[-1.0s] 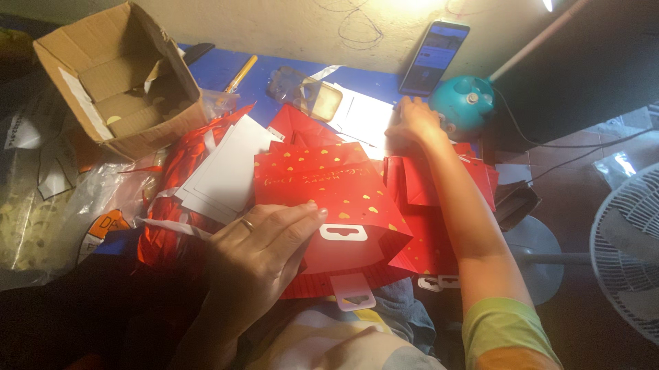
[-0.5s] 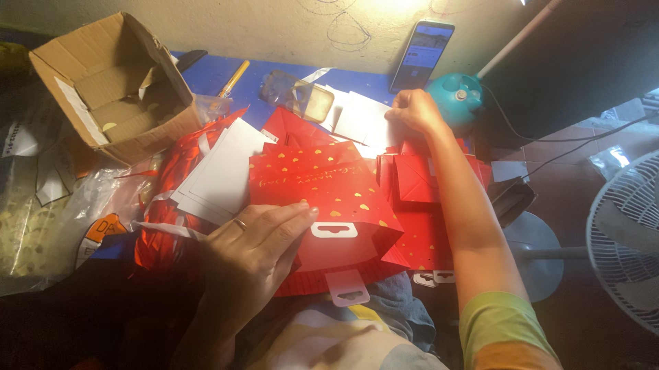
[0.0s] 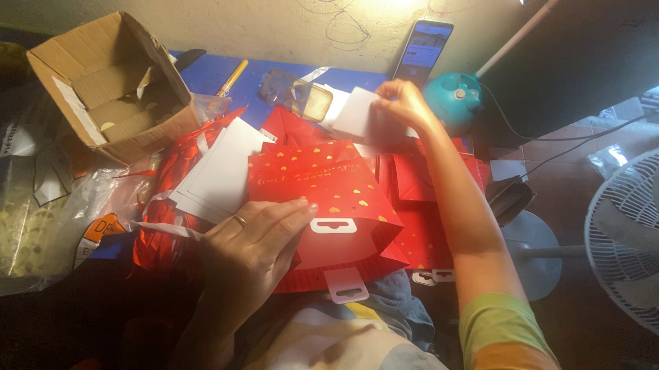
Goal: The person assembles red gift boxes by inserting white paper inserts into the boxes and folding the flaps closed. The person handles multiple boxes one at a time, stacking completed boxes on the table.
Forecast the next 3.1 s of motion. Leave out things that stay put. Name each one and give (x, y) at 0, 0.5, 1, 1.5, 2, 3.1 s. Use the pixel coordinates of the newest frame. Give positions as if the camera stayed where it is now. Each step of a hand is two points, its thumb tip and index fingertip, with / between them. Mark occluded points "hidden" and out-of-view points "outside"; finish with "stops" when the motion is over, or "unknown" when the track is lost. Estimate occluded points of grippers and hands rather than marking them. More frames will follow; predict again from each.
red gift bag with gold hearts: (323, 213) (324, 202) (331, 183) (334, 180) (346, 189) (336, 191)
white paper insert: (368, 116) (367, 106) (349, 238) hidden hidden hidden
left hand: (301, 225)/(309, 209) (290, 216)/(300, 204) (324, 243)/(307, 151) (310, 232)/(338, 164) (312, 228)/(349, 158) (286, 230)/(319, 172)
right hand: (374, 103)/(377, 95) (399, 113)/(389, 103) (379, 222)/(367, 203) (373, 191)/(374, 186) (349, 157)/(343, 141) (357, 174)/(338, 154)

